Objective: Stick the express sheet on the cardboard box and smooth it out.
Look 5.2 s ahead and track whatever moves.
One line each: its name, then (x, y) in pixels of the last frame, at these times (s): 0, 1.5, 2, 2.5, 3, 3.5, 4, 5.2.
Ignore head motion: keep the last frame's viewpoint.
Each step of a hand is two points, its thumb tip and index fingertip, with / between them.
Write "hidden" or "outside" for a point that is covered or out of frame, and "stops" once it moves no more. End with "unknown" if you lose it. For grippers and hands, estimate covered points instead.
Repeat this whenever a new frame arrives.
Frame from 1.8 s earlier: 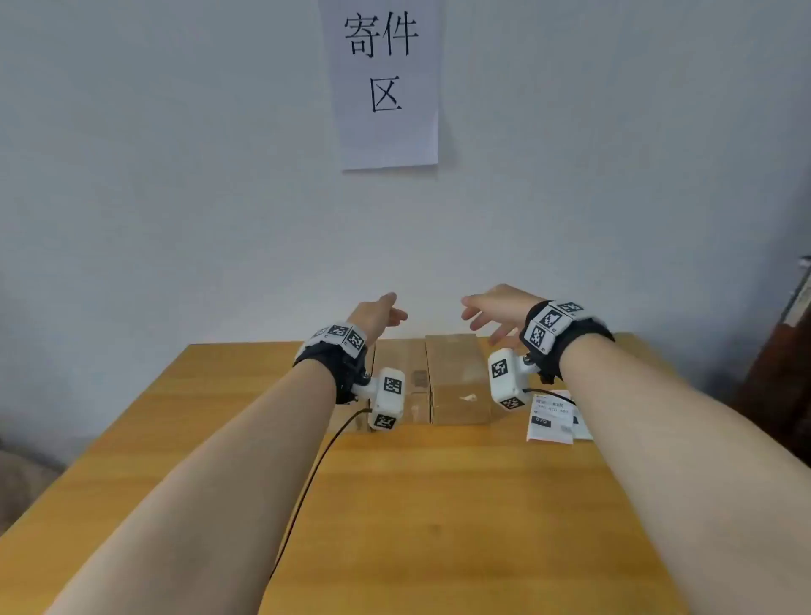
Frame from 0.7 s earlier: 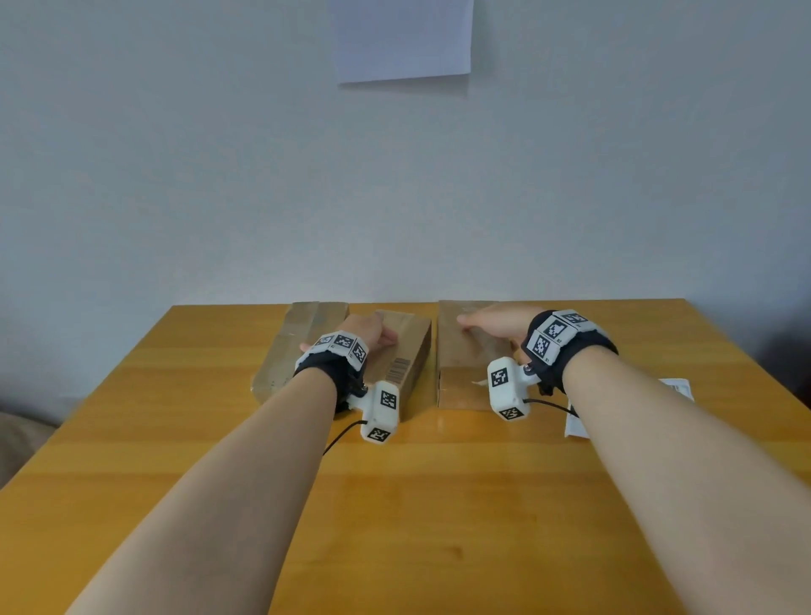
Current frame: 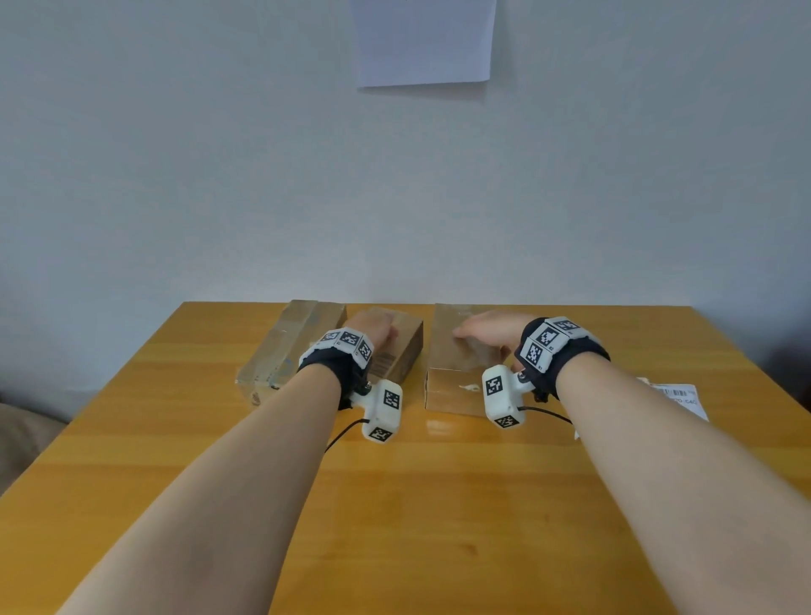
long taped cardboard box: (288, 347) (233, 357) stops
cardboard box with printed barcode: (390, 351) (303, 337) stops
small cardboard box with scuffed end: (464, 358) (464, 358) (464, 358) (464, 358) (464, 358) (464, 358) (440, 374) (434, 405)
white express label sheet: (599, 422) (599, 422) (599, 422) (599, 422) (497, 420) (496, 421) (500, 380) (449, 339)
left hand: (388, 323)/(388, 334) (468, 301)/(473, 323) (440, 313)/(453, 337) (430, 311)/(450, 339) (424, 309)/(444, 342) (423, 313)/(443, 343) (430, 337)/(444, 353) (447, 288)/(448, 294)
right hand: (455, 330)/(466, 333) (543, 353)/(548, 372) (501, 376)/(509, 381) (505, 401)/(509, 381) (505, 406)/(514, 400) (505, 407)/(511, 404) (509, 357)/(509, 349) (439, 305)/(450, 290)

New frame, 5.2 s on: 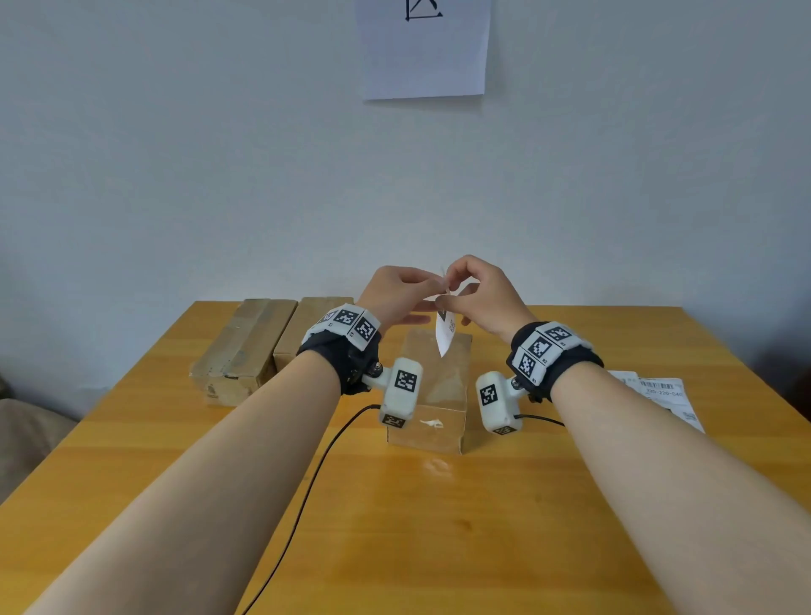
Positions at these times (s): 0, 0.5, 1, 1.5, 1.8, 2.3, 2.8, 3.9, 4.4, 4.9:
white express label sheet: (445, 325) (434, 313) (428, 304) (425, 304) (422, 302) (432, 311) (431, 297) (412, 276) (401, 282) (424, 297)
translucent white backing paper: hidden hidden hidden hidden hidden hidden (450, 281) (471, 275) (483, 288) (556, 292)
left hand: (444, 282)/(445, 288) (429, 280)/(435, 284) (426, 273)/(434, 278) (428, 271)/(436, 275) (428, 270)/(437, 274) (426, 273)/(433, 279) (410, 272)/(419, 276) (371, 280)/(388, 284) (369, 281)/(385, 281) (387, 280)/(406, 285)
right hand: (437, 299)/(447, 284) (434, 290)/(440, 282) (438, 276)/(439, 282) (435, 277)/(438, 282) (439, 276)/(437, 282) (449, 276)/(447, 283) (467, 276)/(460, 282) (510, 273)/(503, 271) (530, 285)/(522, 280) (577, 314)/(575, 307)

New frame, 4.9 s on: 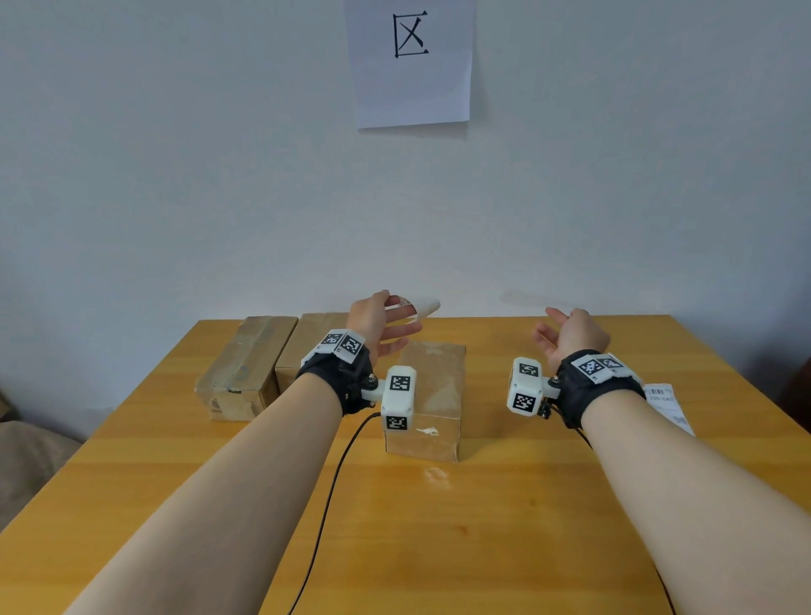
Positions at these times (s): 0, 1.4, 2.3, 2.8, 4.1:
white express label sheet: (417, 309) (435, 319) (429, 352) (429, 364) (429, 367)
translucent white backing paper: (537, 302) (512, 343) stops
left hand: (382, 294)/(400, 299) (438, 307)/(441, 315) (407, 374)/(401, 377) (409, 379)/(394, 387) (414, 381)/(400, 384)
right hand: (564, 322)/(562, 317) (441, 313)/(446, 311) (449, 333)/(452, 339) (445, 348)/(465, 359) (438, 353)/(461, 356)

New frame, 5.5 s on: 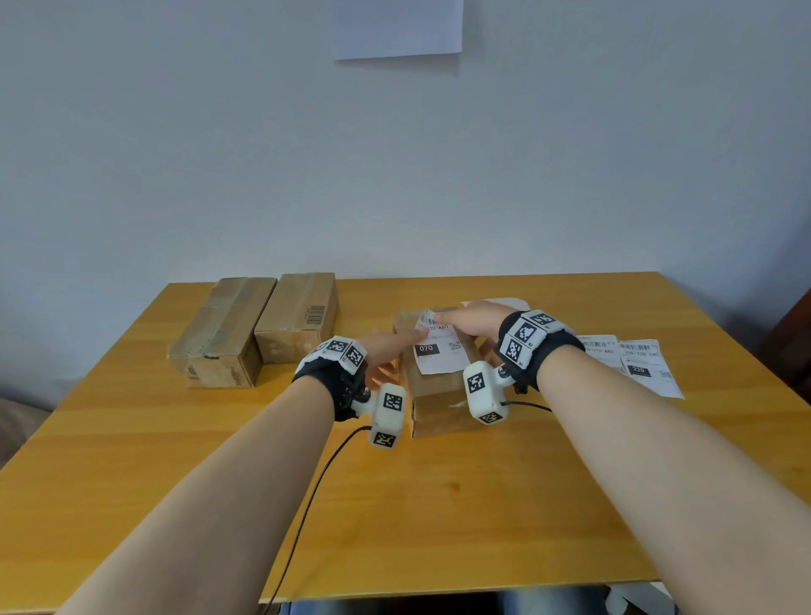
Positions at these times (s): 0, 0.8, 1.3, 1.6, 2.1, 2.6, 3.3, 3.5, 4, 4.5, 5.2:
small cardboard box with scuffed end: (438, 373) (423, 317) (424, 288) (431, 284) (440, 275) (441, 263) (433, 253) (438, 258) (448, 249) (451, 246) (429, 248)
white express label sheet: (438, 345) (437, 313) (440, 286) (447, 285) (455, 280) (454, 278) (451, 266) (450, 272) (463, 276) (464, 275) (442, 264)
left hand: (437, 327)/(408, 350) (405, 297)/(371, 296) (421, 269)/(385, 254) (428, 272)/(391, 253) (436, 269)/(403, 243) (437, 272)/(404, 230) (434, 265)/(395, 223) (438, 268)/(402, 223) (451, 278)/(416, 223) (445, 280)/(413, 223) (425, 254)/(397, 239)
right hand: (434, 314)/(457, 328) (448, 277)/(453, 273) (427, 244)/(449, 254) (436, 245)/(461, 254) (451, 234)/(478, 246) (471, 225)/(484, 241) (485, 223)/(472, 231) (457, 223)/(473, 227) (496, 224)/(498, 238) (522, 221)/(495, 232) (456, 224)/(454, 222)

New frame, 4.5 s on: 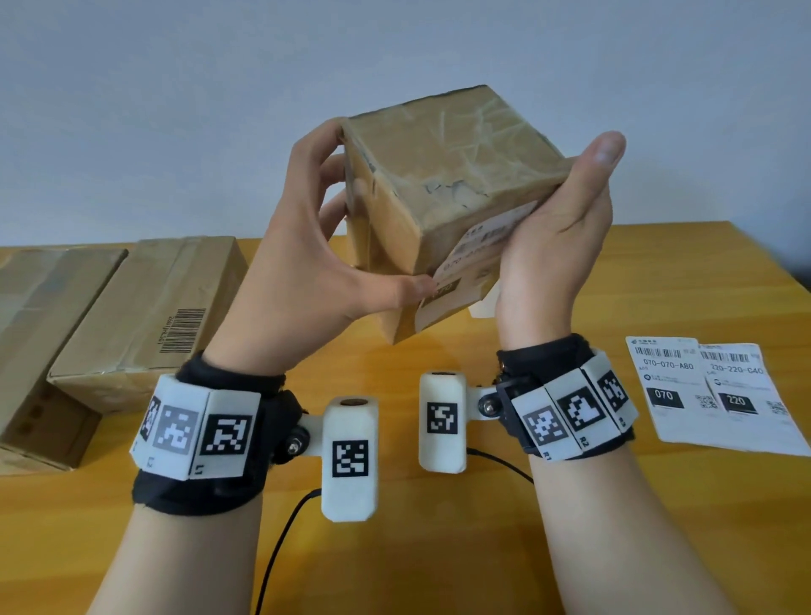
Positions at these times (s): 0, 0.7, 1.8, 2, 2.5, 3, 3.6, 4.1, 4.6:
small cardboard box with scuffed end: (444, 203) (394, 205) (419, 175) (404, 150) (421, 205) (429, 214) (437, 213) (416, 200) (420, 209)
white express label sheet: (469, 264) (422, 237) (455, 219) (446, 192) (442, 226) (454, 237) (463, 237) (436, 212) (441, 236)
left hand: (430, 282)/(358, 142) (385, 217)/(325, 179) (404, 215)/(340, 115) (385, 193)/(312, 99) (390, 183)/(324, 178) (398, 213)/(372, 178) (404, 216)/(375, 172) (367, 193)/(322, 157) (394, 208)/(344, 185)
right hand: (611, 140)/(535, 164) (457, 147)/(449, 140) (586, 142)/(546, 161) (551, 128)/(525, 144) (460, 149)/(500, 160) (497, 126)/(514, 161) (593, 149)/(567, 155) (560, 135)/(560, 140) (478, 146)/(514, 149)

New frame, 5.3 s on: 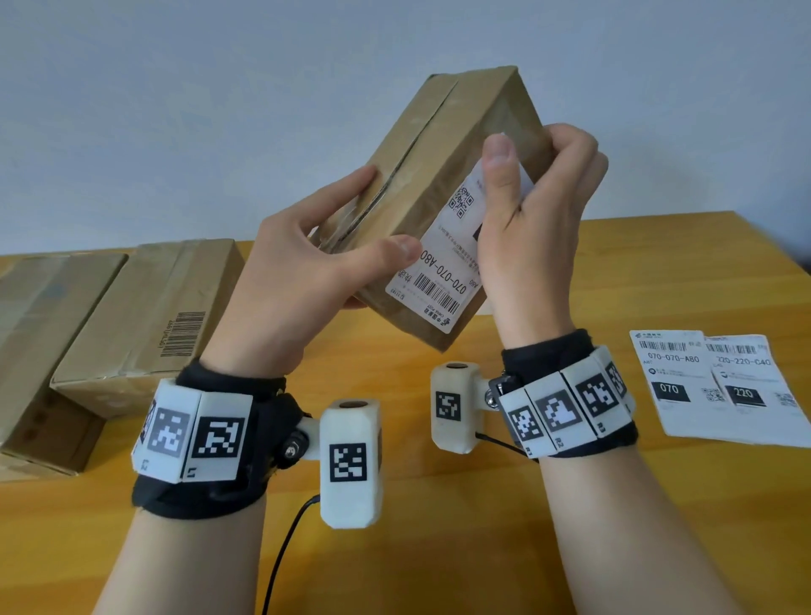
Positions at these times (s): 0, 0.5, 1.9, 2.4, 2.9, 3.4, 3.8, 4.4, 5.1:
small cardboard box with scuffed end: (433, 207) (442, 201) (416, 208) (412, 207) (438, 197) (441, 196) (449, 188) (411, 196) (409, 185)
white express label sheet: (456, 245) (471, 239) (448, 234) (441, 232) (460, 251) (467, 261) (468, 263) (446, 221) (455, 214)
left hand: (408, 246)/(379, 165) (431, 268)/(387, 157) (419, 242)/(350, 161) (420, 231)/(351, 147) (444, 265)/(366, 136) (442, 279)/(365, 144) (443, 282)/(360, 133) (427, 229)/(337, 153) (423, 248)/(340, 164)
right hand: (503, 140)/(533, 148) (555, 125)/(557, 150) (445, 158)/(492, 175) (486, 116)/(498, 123) (519, 120)/(527, 139) (590, 130)/(534, 143) (637, 92)/(552, 136) (506, 126)/(478, 149) (544, 123)/(512, 191)

